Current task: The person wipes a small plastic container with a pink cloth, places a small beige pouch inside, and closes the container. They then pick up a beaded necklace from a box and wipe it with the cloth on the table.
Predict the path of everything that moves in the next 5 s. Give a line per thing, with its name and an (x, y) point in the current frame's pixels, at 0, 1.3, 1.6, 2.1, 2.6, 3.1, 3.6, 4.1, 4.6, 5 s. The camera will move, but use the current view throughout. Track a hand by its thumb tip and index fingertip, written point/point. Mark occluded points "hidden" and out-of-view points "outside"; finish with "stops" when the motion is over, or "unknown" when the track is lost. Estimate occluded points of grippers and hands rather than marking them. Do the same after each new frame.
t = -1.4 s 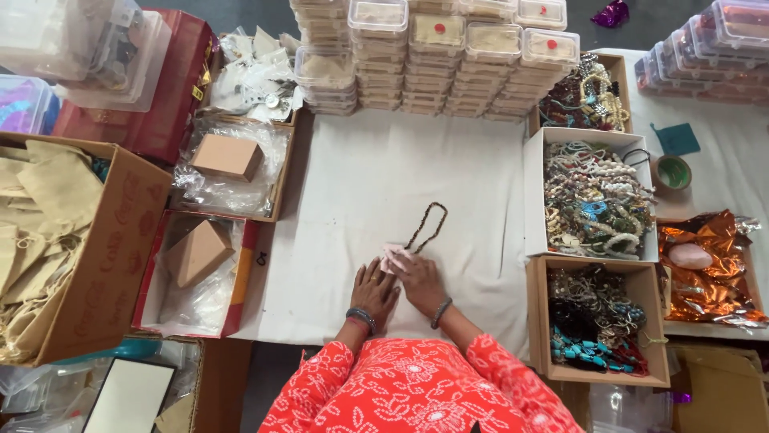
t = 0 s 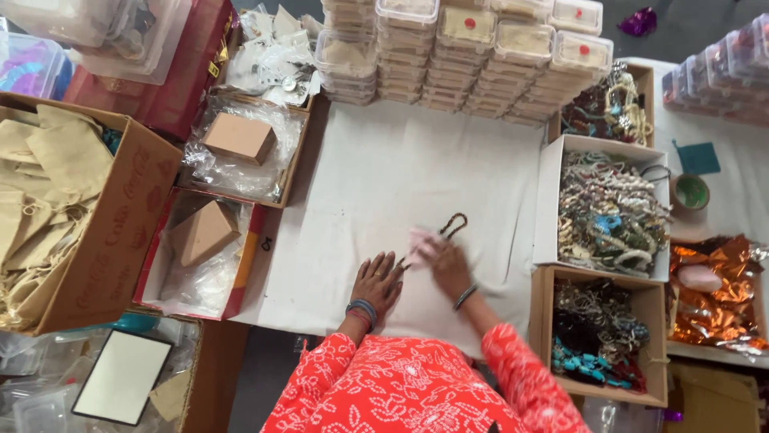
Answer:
brown beaded necklace: (437, 238) (441, 241) (437, 240) (458, 221) (437, 234) (427, 239) (423, 250) (427, 252) (426, 251) (434, 243)
pink cloth: (422, 245) (495, 244) (493, 245) (495, 246) (495, 243) (402, 266) (458, 221) (476, 222) (472, 228) (407, 260)
left hand: (399, 285)/(400, 270) (433, 257)/(433, 252) (437, 246)/(440, 240) (450, 221)/(450, 212) (403, 278)/(402, 251) (401, 294)/(395, 289) (395, 290)/(399, 274) (395, 289)/(399, 275) (394, 289)/(398, 275) (393, 289)/(394, 280)
right hand: (435, 260)/(419, 247) (490, 269)/(498, 246) (490, 269)/(499, 246) (491, 269)/(500, 246) (491, 270)/(498, 246) (416, 284)/(398, 270) (462, 238)/(452, 220) (481, 238)/(471, 221) (481, 247)/(471, 229) (422, 272)/(404, 261)

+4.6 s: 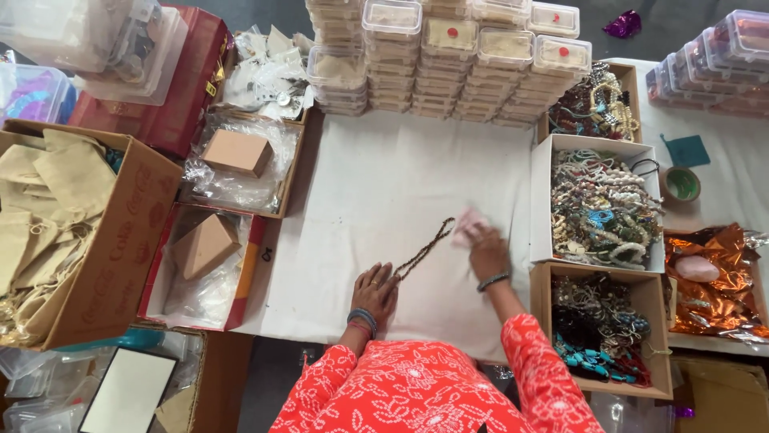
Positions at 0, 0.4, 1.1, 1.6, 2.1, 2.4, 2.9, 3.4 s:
pink cloth: (469, 226) (406, 261) (451, 228) (485, 236) (486, 237) (486, 236) (403, 273) (444, 212)
left hand: (395, 289)/(398, 275) (394, 290)/(394, 281) (394, 289)/(398, 277) (412, 260)/(412, 258) (447, 213)/(449, 199) (424, 278)/(423, 254) (407, 306)/(403, 293) (404, 301)/(406, 281)
right hand: (479, 245)/(468, 227) (422, 272)/(403, 262) (464, 246)/(450, 226) (485, 261)/(481, 241) (483, 261)/(481, 242) (483, 260)/(482, 241) (427, 279)/(412, 268) (455, 230)/(442, 212)

